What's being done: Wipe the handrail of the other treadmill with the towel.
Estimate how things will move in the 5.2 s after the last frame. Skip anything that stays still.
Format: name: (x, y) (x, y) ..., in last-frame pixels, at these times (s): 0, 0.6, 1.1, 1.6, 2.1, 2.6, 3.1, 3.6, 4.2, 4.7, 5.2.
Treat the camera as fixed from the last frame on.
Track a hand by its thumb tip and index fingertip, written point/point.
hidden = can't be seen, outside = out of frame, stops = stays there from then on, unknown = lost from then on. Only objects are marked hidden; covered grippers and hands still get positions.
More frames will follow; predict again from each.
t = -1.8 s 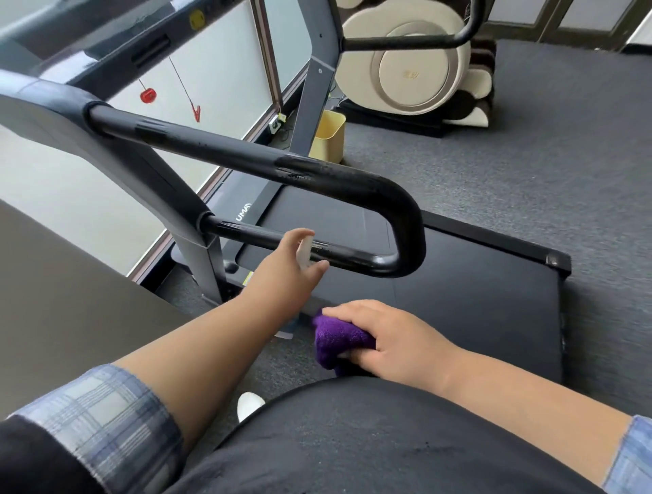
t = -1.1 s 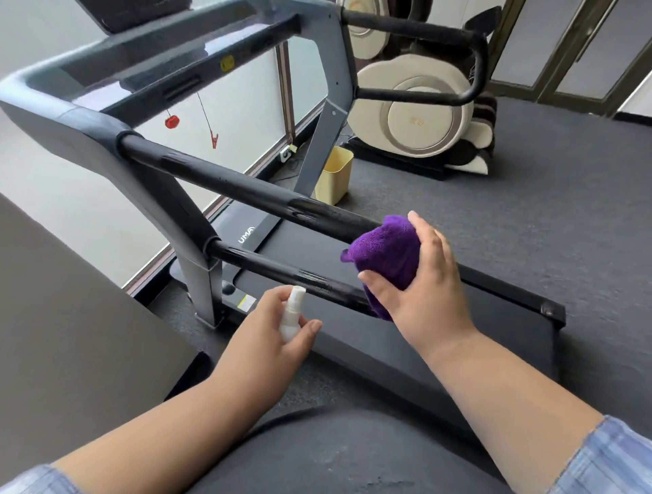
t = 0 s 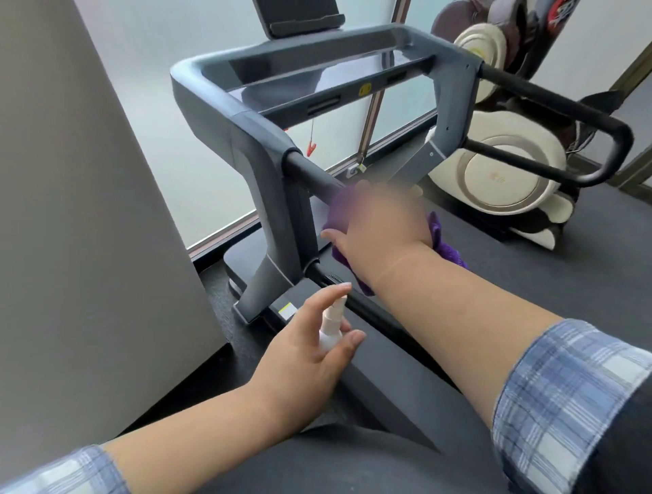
purple towel: (342, 216) (306, 194) (297, 193) (310, 199) (315, 201) (309, 197) (368, 243) (461, 312) (548, 367) (540, 402) (576, 382)
small spray bottle: (331, 328) (240, 288) (209, 286) (224, 284) (221, 295) (256, 327) (327, 359) (452, 420) (516, 492) outside outside
left hand: (357, 339)/(348, 291) (262, 299)/(265, 258) (231, 298)/(235, 258) (249, 299)/(245, 254) (244, 307)/(251, 262) (280, 344)/(289, 296) (354, 376)/(364, 327) (477, 437)/(499, 391) outside/(551, 456) outside/(541, 488) outside
right hand: (326, 229)/(370, 191) (293, 193)/(323, 166) (282, 171)/(312, 162) (297, 173)/(322, 170) (301, 169)/(325, 179) (292, 179)/(322, 168) (354, 216)/(366, 209) (451, 290)/(455, 266) (537, 369)/(565, 316) (538, 408)/(557, 358) (606, 376)/(602, 325)

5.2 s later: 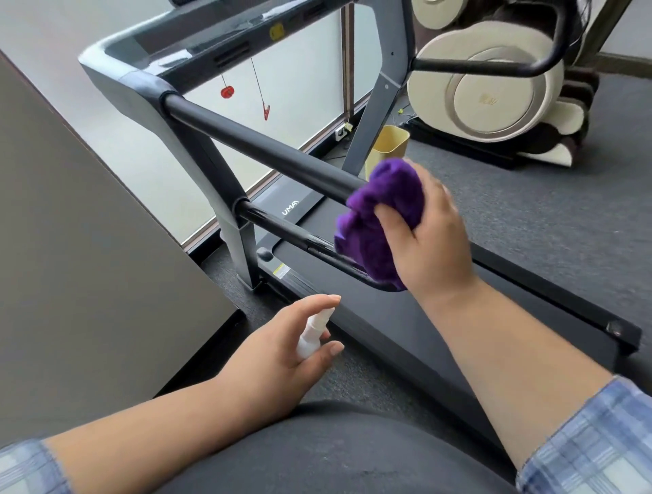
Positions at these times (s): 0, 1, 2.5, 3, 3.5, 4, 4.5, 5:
purple towel: (379, 219) (393, 252) (344, 266) (327, 263) (307, 250) (315, 256) (267, 229) (248, 217)
small spray bottle: (312, 336) (302, 331) (265, 264) (256, 275) (260, 285) (226, 276) (188, 249) (177, 224)
left hand: (340, 354)/(342, 304) (328, 345)/(327, 299) (280, 273)/(283, 258) (268, 285)/(272, 266) (278, 293)/(278, 271) (247, 283)/(243, 250) (210, 257)/(200, 225) (193, 231)/(194, 204)
right hand: (383, 201)/(406, 166) (375, 258)/(421, 216) (344, 286)/(360, 235) (321, 264)/(350, 231) (306, 258)/(323, 229) (305, 268)/(331, 226) (264, 234)/(283, 214) (252, 228)/(265, 202)

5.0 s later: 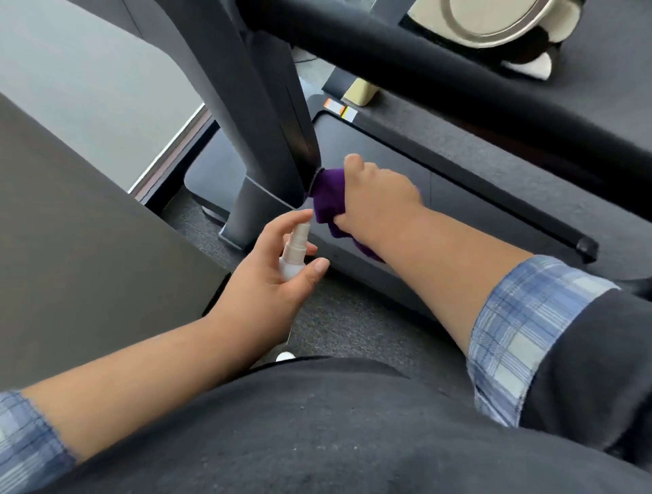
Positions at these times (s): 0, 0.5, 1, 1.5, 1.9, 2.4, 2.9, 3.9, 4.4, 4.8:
purple towel: (331, 199) (359, 207) (399, 192) (370, 210) (464, 248) (563, 251) (537, 276) (489, 257) (424, 230) (317, 188)
small spray bottle: (293, 255) (284, 222) (284, 231) (345, 263) (444, 300) (491, 315) (502, 328) (438, 313) (390, 312) (331, 318)
left hand: (329, 264)/(316, 213) (318, 234)/(310, 184) (316, 244)/(312, 192) (373, 276)/(382, 229) (469, 316)/(491, 270) (525, 337)/(541, 282) (538, 351)/(558, 296) (473, 331)/(486, 276) (424, 318)/(424, 271) (365, 330)/(356, 278)
right hand: (340, 216)/(358, 175) (344, 225)/(384, 197) (323, 186)/(328, 172) (385, 233)/(390, 199) (476, 286)/(474, 219) (537, 271)/(518, 245) (564, 304)/(537, 257) (460, 280)/(493, 225) (408, 248)/(434, 218) (307, 205)/(330, 179)

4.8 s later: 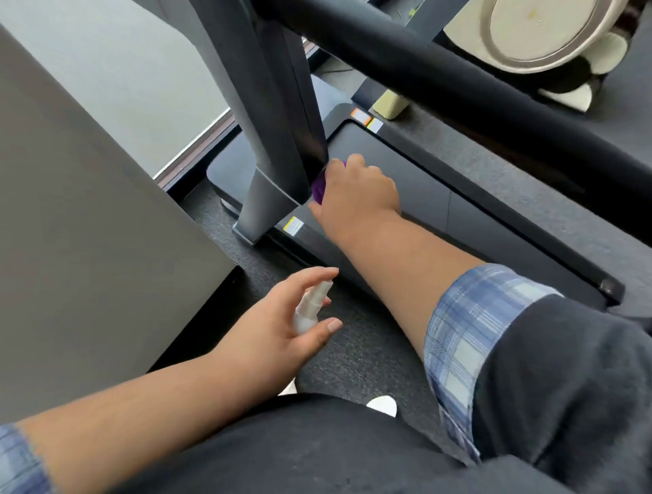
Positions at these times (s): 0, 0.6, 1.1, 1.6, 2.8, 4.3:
purple towel: (322, 185) (356, 205) (364, 206) (538, 289) outside (442, 89)
small spray bottle: (309, 310) (250, 263) (297, 245) (400, 274) (376, 255) (347, 309)
left hand: (341, 326)/(340, 273) (284, 282)/(285, 227) (323, 269)/(334, 214) (416, 312)/(450, 255) (406, 285)/(429, 225) (401, 347)/(412, 243)
right hand: (310, 201)/(336, 177) (341, 214)/(362, 188) (353, 218)/(367, 189) (535, 316)/(541, 302) outside (421, 113)/(462, 63)

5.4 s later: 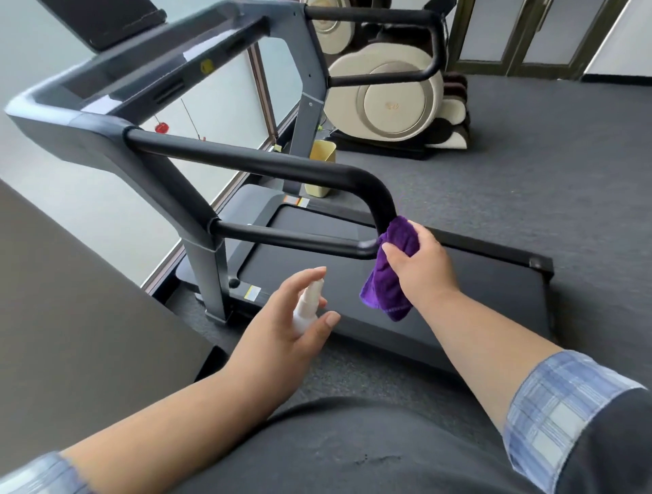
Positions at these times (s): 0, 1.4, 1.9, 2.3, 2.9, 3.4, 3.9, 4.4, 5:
purple towel: (390, 267) (328, 243) (222, 221) (258, 235) (213, 220) (252, 223) (331, 235) (315, 230) (207, 219)
small spray bottle: (307, 309) (211, 258) (164, 236) (175, 223) (167, 230) (226, 220) (267, 217) (234, 215) (168, 221)
left hand: (335, 317)/(325, 275) (233, 261)/(229, 230) (183, 241)/(180, 213) (190, 227)/(195, 201) (185, 239)/(184, 210) (240, 229)/(246, 201) (287, 229)/(286, 199) (250, 226)/(252, 194) (183, 227)/(189, 202)
right hand: (387, 242)/(403, 220) (321, 217)/(332, 200) (214, 218)/(227, 208) (250, 216)/(264, 211) (201, 224)/(215, 204) (262, 234)/(265, 227) (345, 239)/(349, 228) (307, 235)/(320, 226) (207, 231)/(212, 224)

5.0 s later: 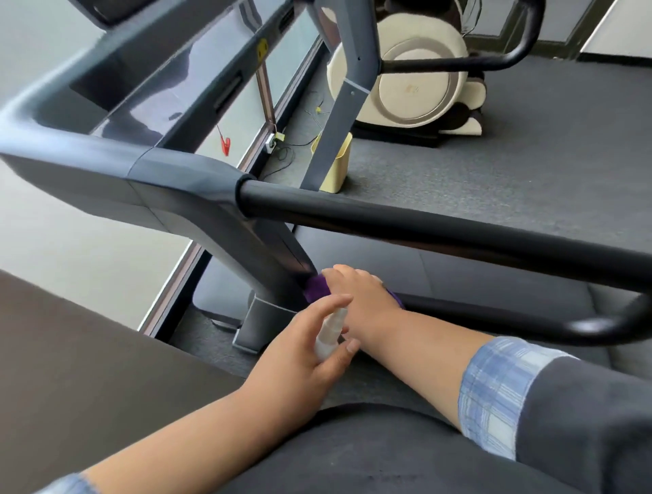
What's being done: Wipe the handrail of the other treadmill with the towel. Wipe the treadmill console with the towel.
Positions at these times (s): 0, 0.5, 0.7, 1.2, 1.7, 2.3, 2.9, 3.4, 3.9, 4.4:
purple towel: (318, 288) (432, 377) (525, 415) outside outside outside outside outside outside outside
small spray bottle: (328, 336) (435, 328) (550, 362) outside outside (605, 148) outside outside outside outside
left hand: (358, 348)/(354, 302) (460, 350)/(468, 301) (578, 391)/(596, 337) outside outside (624, 153)/(605, 126) outside outside outside outside
right hand: (323, 307)/(324, 293) (422, 334)/(417, 341) (503, 357)/(498, 360) outside outside outside/(643, 131) outside outside outside outside

